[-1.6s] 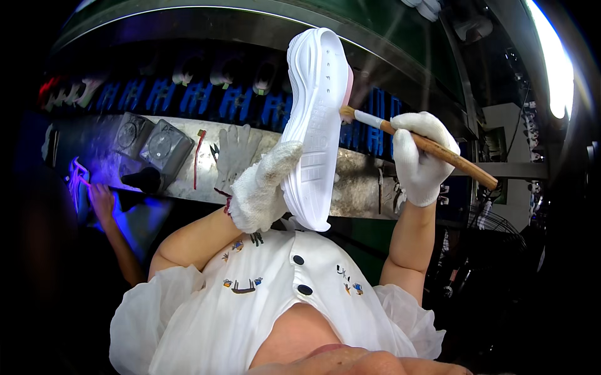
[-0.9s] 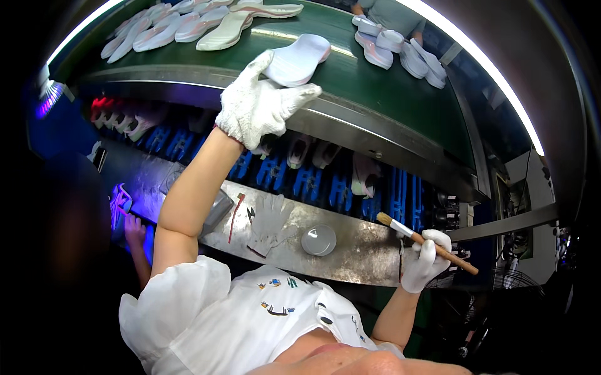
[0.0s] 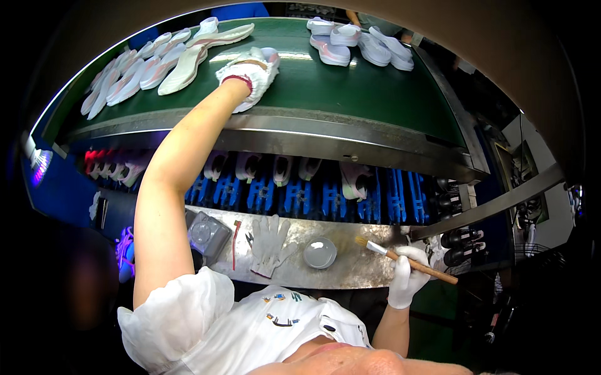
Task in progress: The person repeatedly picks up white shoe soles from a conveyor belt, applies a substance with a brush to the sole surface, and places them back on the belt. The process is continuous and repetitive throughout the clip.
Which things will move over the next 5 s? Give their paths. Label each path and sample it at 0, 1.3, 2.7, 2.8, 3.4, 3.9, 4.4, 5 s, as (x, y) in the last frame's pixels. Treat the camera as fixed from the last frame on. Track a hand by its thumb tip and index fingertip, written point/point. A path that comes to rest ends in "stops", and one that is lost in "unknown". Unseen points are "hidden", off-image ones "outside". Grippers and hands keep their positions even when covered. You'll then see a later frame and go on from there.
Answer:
wooden-handled brush: (407, 262) (401, 255) (386, 225) (386, 220) (376, 237) (405, 254) (407, 246) (405, 255)
white and pink shoe sole: (257, 73) (184, 75) stops
white and pink shoe sole: (331, 50) (279, 82) (295, 198) (295, 201) (286, 201) (252, 186) (218, 44) (218, 44)
white and pink shoe sole: (346, 35) (346, 35) (346, 35) (346, 35) (346, 35) (346, 35) (346, 35) (302, 52)
left hand: (274, 57)/(256, 55) (265, 101)/(258, 85) (304, 255)/(296, 196) (304, 259)/(297, 199) (290, 240)/(287, 193) (214, 201)/(270, 178) (212, 50)/(239, 44) (310, 63)/(298, 63)
right hand: (401, 257)/(401, 251) (397, 252)/(396, 246) (372, 219)/(372, 210) (370, 214)/(370, 205) (349, 227)/(347, 223) (402, 250)/(401, 237) (402, 245)/(402, 237) (400, 254)/(401, 248)

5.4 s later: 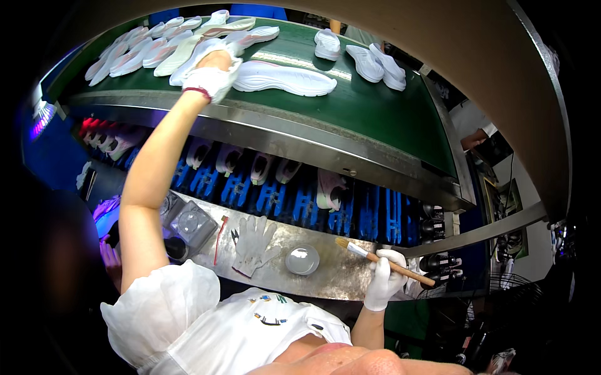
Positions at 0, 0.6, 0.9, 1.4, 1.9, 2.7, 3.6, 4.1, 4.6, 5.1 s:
wooden-handled brush: (385, 262) (389, 274) (383, 267) (398, 261) (396, 229) (394, 184) (411, 251) (399, 256) (387, 284) (382, 270)
white and pink shoe sole: (195, 61) (182, 66) stops
white and pink shoe sole: (285, 79) (270, 84) (242, 106) (277, 141) (319, 220) (317, 234) (282, 212) (211, 65) stops
white and pink shoe sole: (327, 44) (327, 44) (327, 44) (327, 44) (327, 44) (327, 44) (327, 44) (327, 44) (311, 51) (295, 58)
left hand: (247, 67)/(249, 60) (318, 118)/(315, 112) (195, 114)/(217, 97) (246, 132)/(299, 131) (324, 243)/(317, 204) (321, 254)/(318, 218) (253, 190)/(301, 193) (277, 73)/(293, 82) (314, 59)/(304, 54) (300, 54)/(293, 51)
right hand: (383, 258)/(382, 253) (385, 271)/(384, 265) (382, 263)/(380, 258) (401, 258)/(397, 252) (385, 223)/(386, 214) (371, 179)/(371, 176) (408, 247)/(407, 238) (393, 253)/(393, 248) (384, 280)/(384, 276) (380, 266)/(379, 262)

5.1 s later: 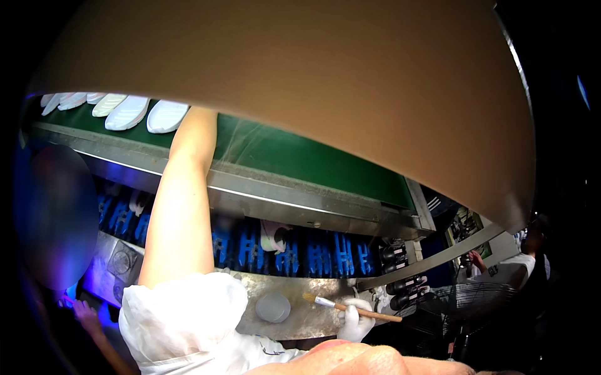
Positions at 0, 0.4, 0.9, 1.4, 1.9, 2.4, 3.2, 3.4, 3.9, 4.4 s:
wooden-handled brush: (353, 309) (346, 300) (358, 299) (377, 292) (363, 296) (355, 285) (357, 324) (375, 330) (370, 313) (364, 319)
white and pink shoe sole: (240, 106) (230, 111) (218, 160) (267, 267) (270, 286) (263, 291) (253, 298) (234, 296) (213, 203) hidden
white and pink shoe sole: (298, 118) (298, 118) (298, 118) (298, 118) (298, 118) (298, 118) (298, 118) (298, 118) (298, 118) (283, 102)
left hand: (248, 94)/(240, 91) (243, 119)/(237, 110) (187, 139)/(231, 137) (262, 288)/(261, 248) (279, 312)/(264, 260) unknown
right hand: (351, 306)/(349, 302) (348, 298)/(345, 293) (361, 296)/(356, 293) (379, 289)/(374, 283) (354, 294)/(354, 285) (335, 282)/(332, 277) (330, 315)/(328, 317) (361, 325)/(362, 321) (366, 311)/(362, 306) (360, 316)/(359, 313)

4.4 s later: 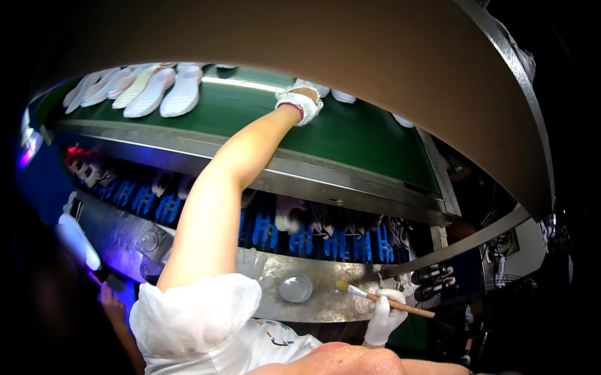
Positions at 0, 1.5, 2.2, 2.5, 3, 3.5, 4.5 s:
wooden-handled brush: (385, 301) (349, 292) (318, 288) (325, 293) (330, 299) (393, 275) (385, 218)
white and pink shoe sole: (312, 90) (285, 138) (277, 145) (274, 148) (268, 153) (301, 247) (308, 271)
left hand: (313, 86)/(306, 84) (215, 109)/(201, 95) (273, 187)/(275, 160) (237, 151)/(268, 128) (240, 136)/(289, 133) (298, 268)/(308, 253) (303, 302)/(308, 274)
right hand: (381, 298)/(381, 295) (341, 290)/(341, 286) (313, 289)/(314, 286) (317, 289)/(319, 285) (321, 295)/(324, 290) (392, 272)/(394, 262) (371, 215)/(371, 210)

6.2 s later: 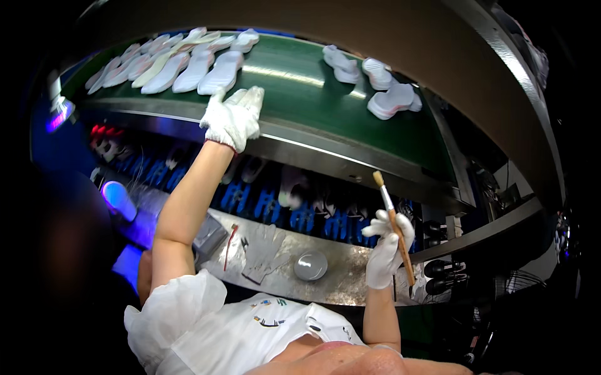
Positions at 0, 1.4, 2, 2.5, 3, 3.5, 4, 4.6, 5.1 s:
wooden-handled brush: (394, 227) (393, 250) (410, 245) (394, 226) (383, 245) (410, 258) (402, 269) (389, 266) (401, 264)
white and pink shoe sole: (342, 64) (289, 105) (332, 190) (323, 209) (305, 203) (289, 174) (264, 51) stops
white and pink shoe sole: hidden (343, 75) (343, 75) (343, 75) (343, 75) (343, 75) (343, 75) (314, 94) (277, 142)
left hand: (243, 84)/(269, 89) (264, 92)/(298, 95) (326, 227)/(323, 194) (319, 258)/(316, 216) (307, 236)/(308, 209) (255, 174)/(304, 175) (328, 64)/(320, 64) (322, 114)/(313, 106) (249, 140)/(295, 137)
right hand: (395, 236)/(399, 214) (397, 254)/(394, 239) (407, 241)/(407, 232) (379, 221)/(380, 215) (357, 236)/(360, 230) (409, 254)/(407, 245) (398, 265)/(397, 260) (384, 263)/(384, 258) (401, 258)/(398, 254)

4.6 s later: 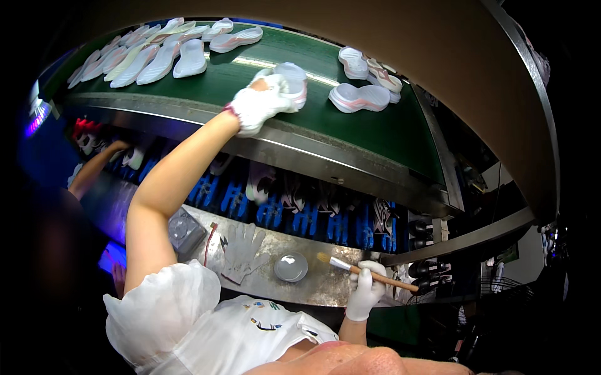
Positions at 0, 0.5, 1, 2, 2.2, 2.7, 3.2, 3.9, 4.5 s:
wooden-handled brush: (367, 273) (380, 272) (367, 260) (359, 279) (383, 284) (381, 278) (380, 280) (391, 268) (370, 244)
white and pink shoe sole: (285, 87) (236, 147) (285, 219) (262, 212) (249, 204) (254, 37) (254, 37) hidden hidden
white and pink shoe sole: (360, 97) (360, 97) (360, 97) (360, 97) (360, 97) (360, 97) (289, 116) (278, 223) (285, 243)
left hand: (294, 109)/(285, 99) (208, 144)/(259, 138) (289, 265)/(287, 218) (255, 234)/(272, 215) (222, 213)/(270, 200) (300, 69)/(295, 61) (290, 136)/(277, 116) (276, 235)/(274, 193) (291, 277)/(282, 225)
right hand: (362, 269)/(362, 264) (380, 265)/(377, 261) (352, 255)/(354, 246) (341, 266)/(337, 263) (374, 277)/(375, 269) (376, 274)/(375, 268) (378, 276)/(377, 270) (390, 264)/(388, 255) (347, 239)/(349, 233)

